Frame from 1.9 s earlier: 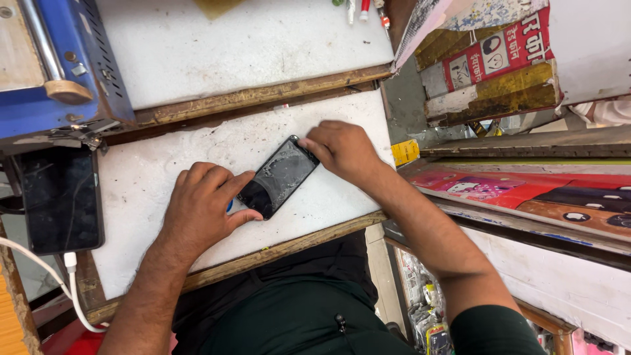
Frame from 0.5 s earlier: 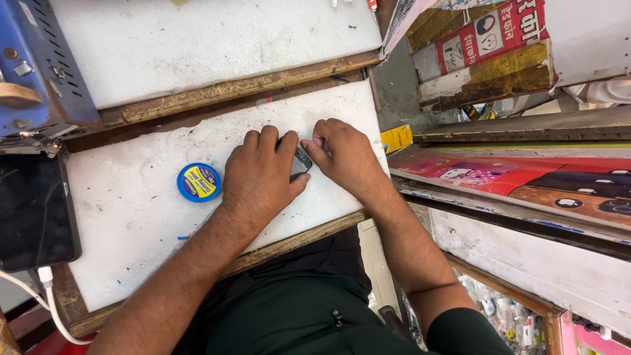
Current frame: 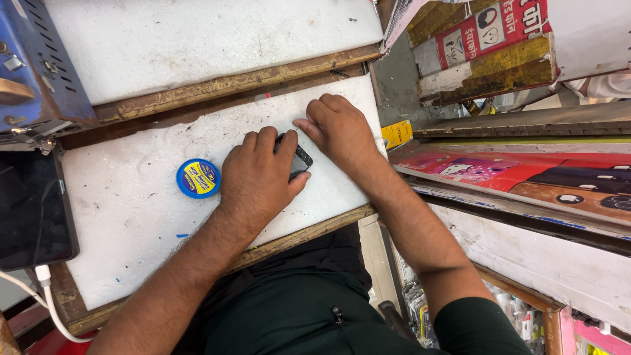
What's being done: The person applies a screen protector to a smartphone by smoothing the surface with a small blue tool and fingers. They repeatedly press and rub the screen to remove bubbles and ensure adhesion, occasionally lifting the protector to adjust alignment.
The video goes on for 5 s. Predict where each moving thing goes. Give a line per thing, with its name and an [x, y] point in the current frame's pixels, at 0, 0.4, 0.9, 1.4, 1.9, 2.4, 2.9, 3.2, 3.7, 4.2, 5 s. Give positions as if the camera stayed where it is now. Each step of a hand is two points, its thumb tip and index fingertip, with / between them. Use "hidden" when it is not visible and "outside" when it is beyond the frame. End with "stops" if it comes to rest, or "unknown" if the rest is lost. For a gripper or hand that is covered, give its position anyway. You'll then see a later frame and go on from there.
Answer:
black smartphone with cracked screen: [275, 175] [275, 175] [271, 183] [269, 182] [265, 187] stops
left hand: [304, 180]/[289, 135] [307, 180]/[291, 136] [268, 155]/[286, 136] [267, 149]/[287, 137] [270, 149]/[281, 144] [271, 148]/[283, 142] [235, 180]/[238, 157] [233, 177]/[238, 161] [235, 175]/[249, 165] [228, 173]/[237, 174] [282, 190]/[259, 156]
right hand: [294, 124]/[314, 119] [328, 160]/[346, 162] [349, 88]/[346, 107] [299, 137]/[304, 128] [312, 158]/[308, 151] [308, 140]/[314, 136] [305, 150]/[298, 143] [305, 155]/[298, 148] [302, 135]/[300, 128] [299, 143]/[297, 139] [305, 181]/[309, 163]

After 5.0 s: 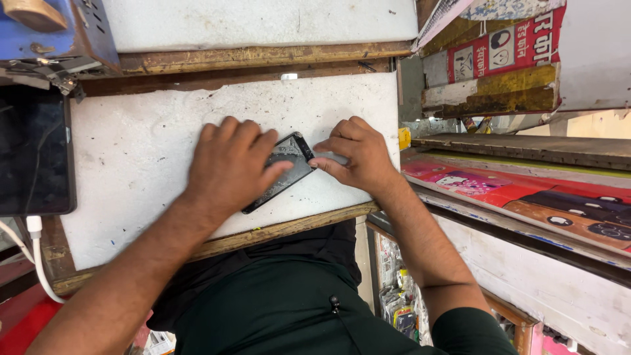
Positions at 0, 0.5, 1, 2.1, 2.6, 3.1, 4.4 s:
left hand: [289, 174]/[270, 136] [303, 184]/[304, 133] [303, 185]/[300, 139] [306, 184]/[299, 140] [308, 186]/[300, 140] [265, 161]/[273, 140] [247, 162]/[253, 156]
right hand: [312, 169]/[318, 151] [315, 146]/[318, 140] [309, 139]/[317, 133] [311, 179]/[309, 134] [311, 181]/[316, 154] [307, 176]/[324, 166] [306, 181]/[316, 139]

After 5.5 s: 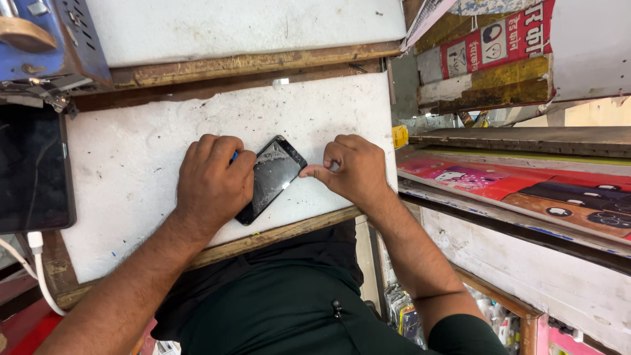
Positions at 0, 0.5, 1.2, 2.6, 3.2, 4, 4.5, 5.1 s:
black smartphone with cracked screen: [262, 179] [263, 180] [257, 182] [260, 183] [248, 175] [254, 174] stops
blue cutting wire spool with yellow label: [225, 164] hidden hidden [185, 249] hidden hidden hidden [228, 246]
left hand: [247, 161]/[250, 158] [249, 159]/[255, 148] [300, 88]/[300, 81] [215, 235]/[204, 211] [255, 252]/[255, 226] [263, 268]/[265, 247] [257, 262]/[266, 228] [227, 241]/[212, 217]
right hand: [302, 176]/[332, 167] [311, 161]/[321, 132] [271, 183]/[282, 124] [298, 191]/[294, 196] [239, 250]/[212, 210] [261, 252]/[244, 243] [295, 220]/[250, 188] [249, 237]/[215, 232]

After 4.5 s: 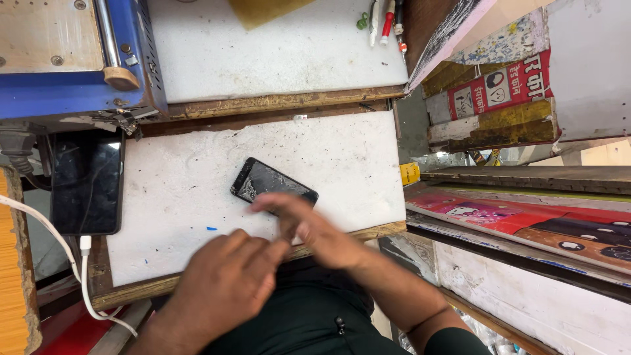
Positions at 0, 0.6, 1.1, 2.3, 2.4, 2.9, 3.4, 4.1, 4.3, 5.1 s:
blue cutting wire spool with yellow label: hidden [247, 253] [190, 268] [207, 175] [208, 168] [207, 173] [204, 202] [202, 192] [212, 209] hidden
left hand: [271, 272]/[282, 238] [246, 248]/[235, 225] [196, 257]/[198, 244] [230, 169]/[246, 146] [228, 171]/[247, 150] [235, 179]/[240, 162] [242, 210]/[228, 186] [236, 203]/[226, 191] [248, 211]/[235, 204] [258, 208]/[247, 200]
right hand: [309, 232]/[269, 204] [265, 246]/[234, 243] [306, 223]/[301, 240] [291, 123]/[277, 140] [273, 142]/[268, 144] [268, 162]/[267, 157] [267, 170]/[264, 165] [265, 176]/[263, 174] [263, 176]/[266, 174] [309, 224]/[277, 164]

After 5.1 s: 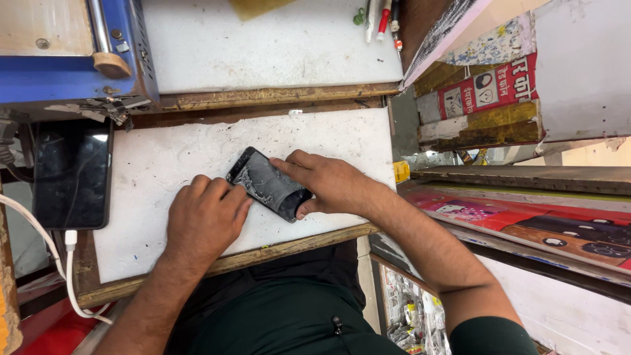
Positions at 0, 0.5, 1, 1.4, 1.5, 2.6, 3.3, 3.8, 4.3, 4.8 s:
black smartphone with cracked screen: [269, 184] [280, 175] [271, 187] [260, 193] [261, 193] [273, 186] [269, 181] stops
left hand: [250, 203]/[239, 195] [259, 189]/[250, 167] [257, 240]/[245, 185] [244, 232]/[235, 185] [244, 243]/[237, 188] [239, 226]/[239, 189] [238, 222]/[233, 189] [237, 221]/[228, 194] [238, 218]/[226, 196] [241, 213]/[226, 192]
right hand: [302, 220]/[270, 159] [300, 222]/[307, 172] [295, 210]/[287, 169] [284, 220]/[282, 190] [284, 221]/[284, 191] [281, 219]/[278, 185] [278, 213]/[273, 176] stops

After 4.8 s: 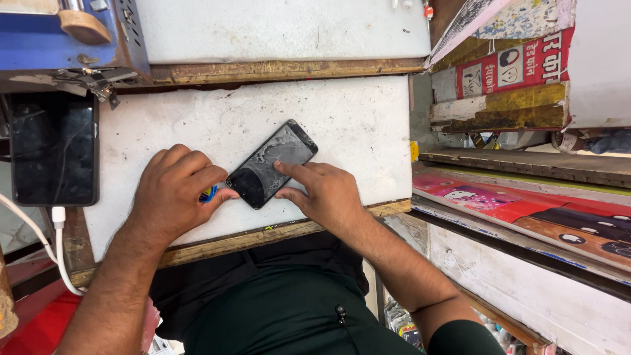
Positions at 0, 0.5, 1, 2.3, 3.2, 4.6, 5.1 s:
black smartphone with cracked screen: [272, 164] [267, 162] [267, 159] [273, 160] [281, 160] stops
blue cutting wire spool with yellow label: [198, 187] [193, 189] [176, 176] [180, 178] [147, 216] [164, 185] [166, 184]
left hand: [240, 199]/[225, 177] [231, 202]/[216, 181] [275, 195]/[262, 147] [214, 193]/[214, 159] [275, 204]/[261, 158] [195, 195]/[200, 166] [195, 197]/[208, 165]
right hand: [278, 198]/[277, 164] [276, 200]/[271, 163] [284, 180]/[286, 164] [254, 207]/[254, 147] [288, 194]/[286, 170] [357, 193]/[369, 167] [255, 202]/[261, 151]

